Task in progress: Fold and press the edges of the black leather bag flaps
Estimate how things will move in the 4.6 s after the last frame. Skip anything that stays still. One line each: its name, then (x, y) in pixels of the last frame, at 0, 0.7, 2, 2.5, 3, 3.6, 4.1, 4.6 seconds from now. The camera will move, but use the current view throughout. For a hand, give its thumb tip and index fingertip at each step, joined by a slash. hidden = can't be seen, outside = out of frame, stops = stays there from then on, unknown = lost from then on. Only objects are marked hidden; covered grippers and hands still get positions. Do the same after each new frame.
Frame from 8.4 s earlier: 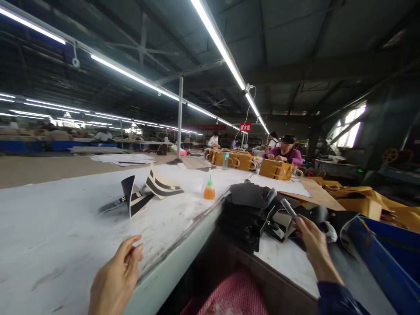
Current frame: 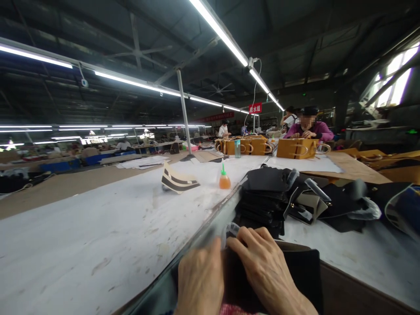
black leather bag flap with wrapped handle: (240, 276) (254, 269) (276, 286) (285, 288) (283, 291) (282, 291) (280, 296) (280, 296)
left hand: (212, 252)/(220, 244) (215, 265)/(219, 280) (242, 281)/(255, 272) (248, 273)/(265, 272) (259, 273)/(268, 280) (254, 274)/(262, 288) (260, 273)/(267, 283) (263, 268)/(269, 288)
right hand: (237, 248)/(232, 250) (292, 254)/(290, 249) unknown

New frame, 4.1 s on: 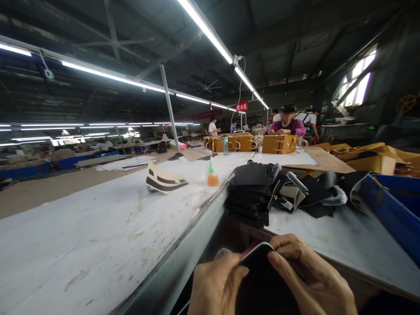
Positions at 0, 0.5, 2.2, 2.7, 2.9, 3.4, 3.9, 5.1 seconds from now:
black leather bag flap with wrapped handle: (259, 284) (259, 284) (221, 269) hidden hidden hidden hidden hidden
right hand: (270, 255)/(277, 268) (261, 257)/(267, 247) (258, 282)/(257, 267) unknown

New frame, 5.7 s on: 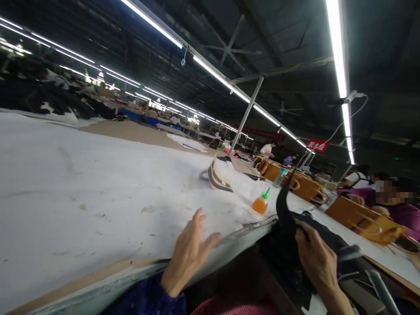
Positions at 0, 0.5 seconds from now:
plain black leather panel: (286, 208) (215, 232)
left hand: (215, 232)/(200, 211) (197, 218)/(192, 198)
right hand: (295, 233)/(291, 223) (225, 245)/(220, 234)

